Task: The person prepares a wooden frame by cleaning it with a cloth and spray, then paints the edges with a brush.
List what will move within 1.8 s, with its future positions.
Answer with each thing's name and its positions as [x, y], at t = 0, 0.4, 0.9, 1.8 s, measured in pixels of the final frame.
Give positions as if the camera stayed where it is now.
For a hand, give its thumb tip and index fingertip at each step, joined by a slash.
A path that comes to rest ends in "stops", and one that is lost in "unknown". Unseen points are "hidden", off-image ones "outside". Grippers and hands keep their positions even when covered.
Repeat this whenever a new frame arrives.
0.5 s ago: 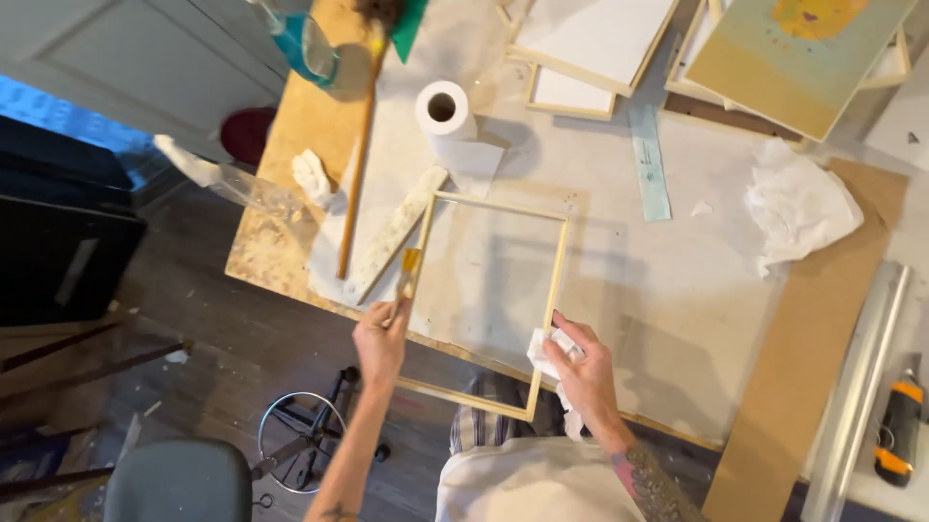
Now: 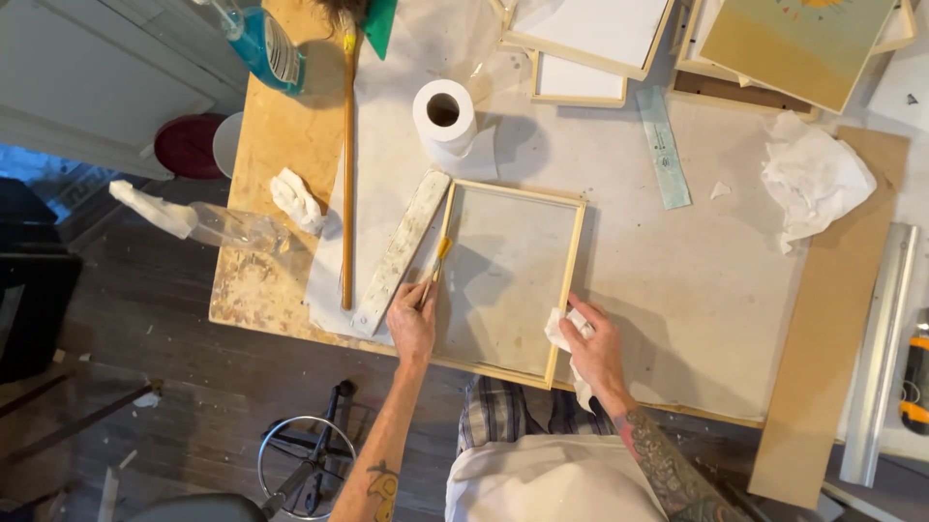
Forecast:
wooden frame with glass pane: [505, 284] [481, 266] stops
small paintbrush with yellow bristles: [437, 267] [418, 258] [523, 241] [589, 168]
small crumpled white tissue: [566, 334] [542, 313] [595, 209] [554, 143]
lion art print: [798, 29] [798, 29] [798, 29] outside
left hand: [435, 289]/[433, 283] [415, 280]/[414, 270] [514, 275]/[530, 266] [580, 213]/[581, 181]
right hand: [562, 324]/[567, 297] [541, 303]/[548, 277] [597, 226]/[618, 187] [827, 75]/[840, 86]

